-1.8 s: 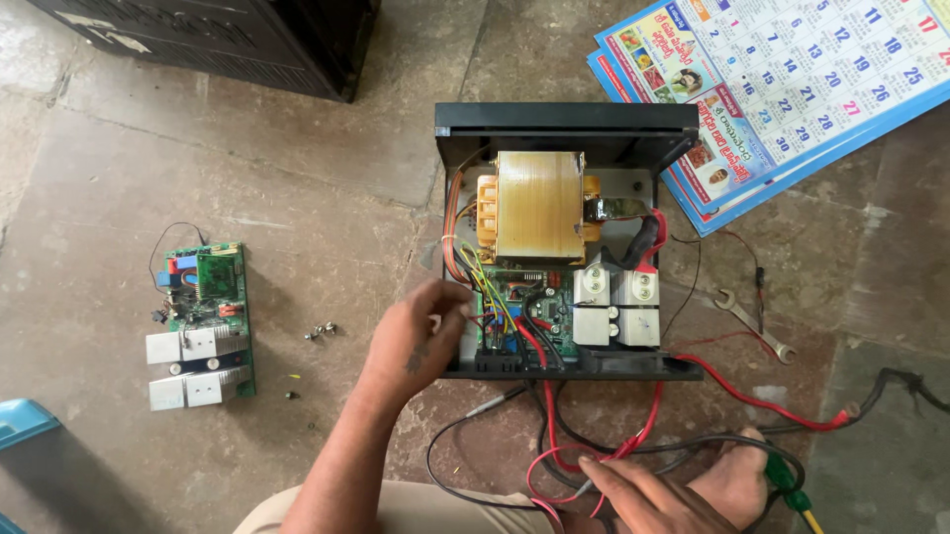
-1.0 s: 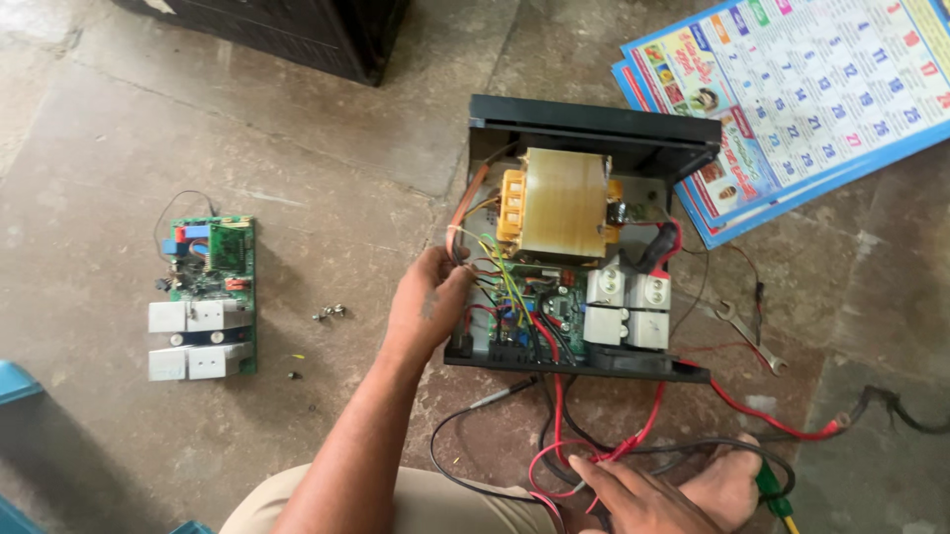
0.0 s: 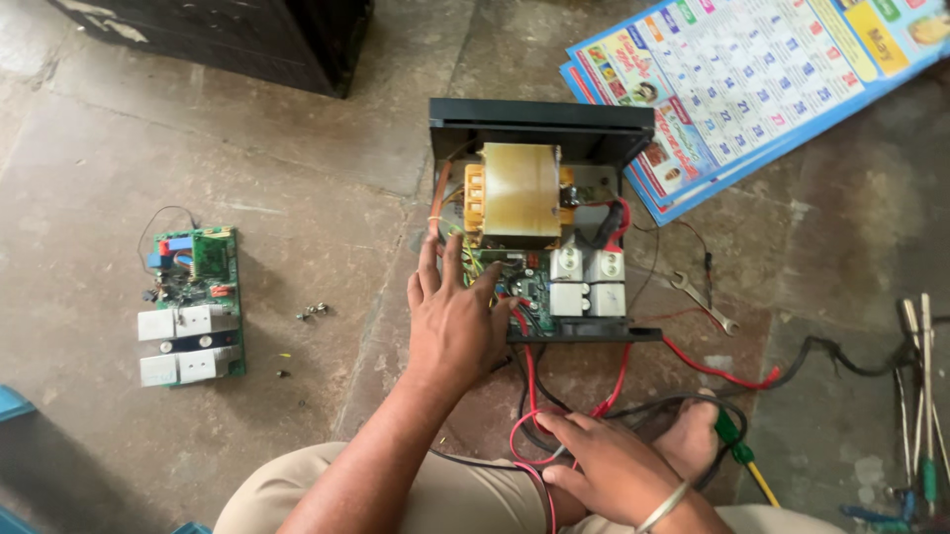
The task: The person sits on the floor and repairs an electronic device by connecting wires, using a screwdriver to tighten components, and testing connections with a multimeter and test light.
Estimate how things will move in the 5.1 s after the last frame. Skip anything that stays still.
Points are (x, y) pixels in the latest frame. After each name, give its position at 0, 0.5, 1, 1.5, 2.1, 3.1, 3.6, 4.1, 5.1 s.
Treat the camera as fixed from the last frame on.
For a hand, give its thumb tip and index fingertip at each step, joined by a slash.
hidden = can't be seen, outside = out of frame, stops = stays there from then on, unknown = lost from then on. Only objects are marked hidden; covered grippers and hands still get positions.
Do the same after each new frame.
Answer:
left hand: (514, 297)/(498, 260) (523, 306)/(495, 266) (531, 294)/(489, 235) (525, 287)/(486, 234) (510, 297)/(487, 239) (480, 283)/(476, 242) (481, 287)/(479, 252) (496, 274)/(475, 246) (481, 259)/(486, 241)
right hand: (551, 473)/(543, 410) (549, 480)/(542, 415) (551, 469)/(545, 408) (554, 412)/(551, 376) (526, 262)/(523, 248) (509, 272)/(502, 251) (529, 301)/(518, 270) (603, 403)/(592, 369) (573, 448)/(564, 408)

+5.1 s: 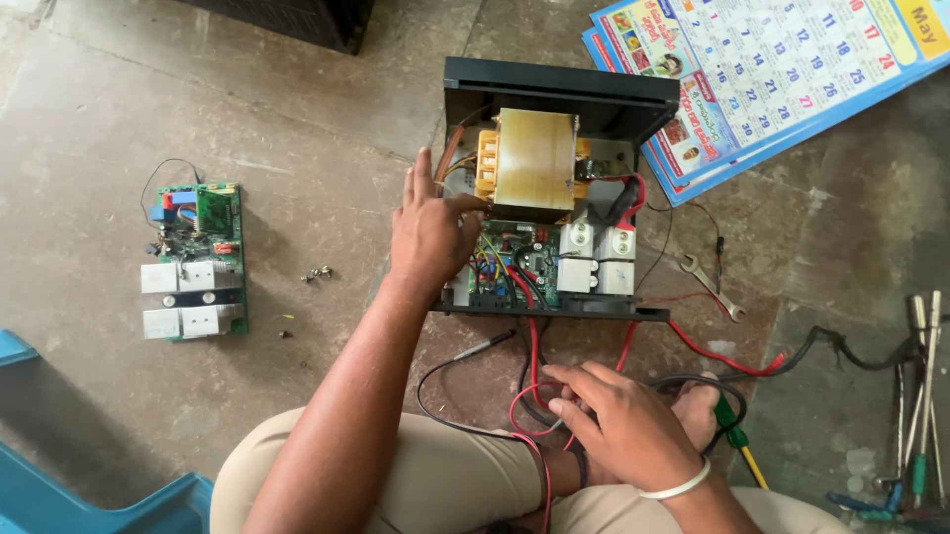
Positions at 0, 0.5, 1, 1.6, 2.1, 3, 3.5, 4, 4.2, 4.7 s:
short red and black jumper wire with white connectors: hidden hidden hidden hidden hidden (507, 217) (584, 214) (610, 249) (608, 259) (600, 259)
left hand: (475, 221)/(481, 203) (475, 220)/(476, 208) (479, 231)/(486, 208) (490, 218)/(483, 207) (476, 214)/(476, 207) (484, 202)/(476, 193) (538, 193)/(546, 209) (579, 229)/(570, 222) (584, 244)/(578, 235) (596, 228)/(591, 249)
right hand: (555, 406)/(549, 369) (551, 405)/(544, 371) (549, 398)/(540, 363) (534, 279)/(532, 246) (504, 239)/(500, 218) (530, 212)/(519, 197) (636, 276)/(617, 254) (642, 282)/(628, 267) (635, 285)/(620, 274) (615, 288)/(605, 283)

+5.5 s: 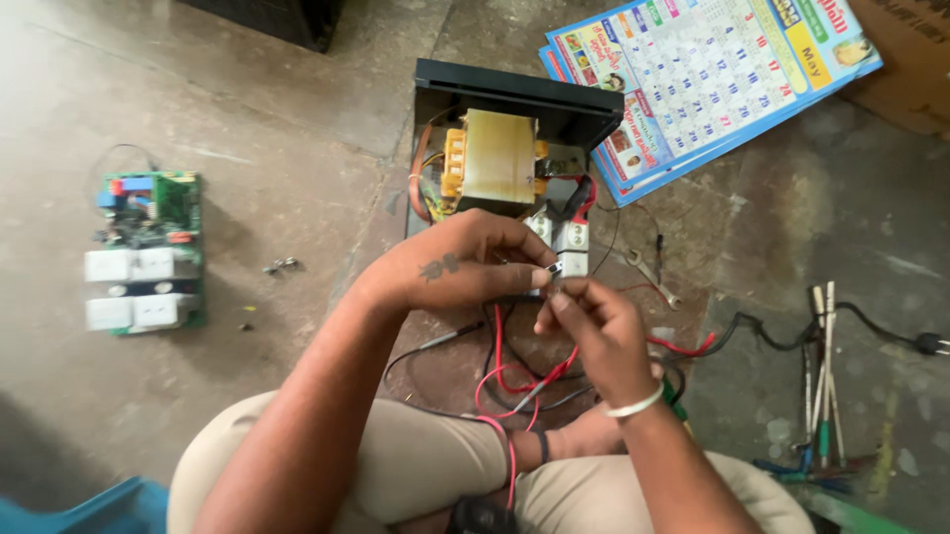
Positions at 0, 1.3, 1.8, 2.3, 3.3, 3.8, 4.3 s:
short red and black jumper wire with white connectors: (554, 277) (399, 279) (406, 260) (383, 262) (355, 278) (343, 285) hidden
left hand: (539, 285)/(549, 273) (399, 291)/(398, 274) (403, 255)/(406, 253) (392, 259)/(381, 265) (375, 286)/(366, 285) (395, 344)/(394, 336) (378, 320)/(378, 320)
right hand: (560, 299)/(549, 298) (588, 448)/(586, 403) (569, 464)/(565, 414) (559, 465)/(554, 413) (525, 395)/(527, 373) (545, 391)/(538, 361) (516, 411)/(511, 377)

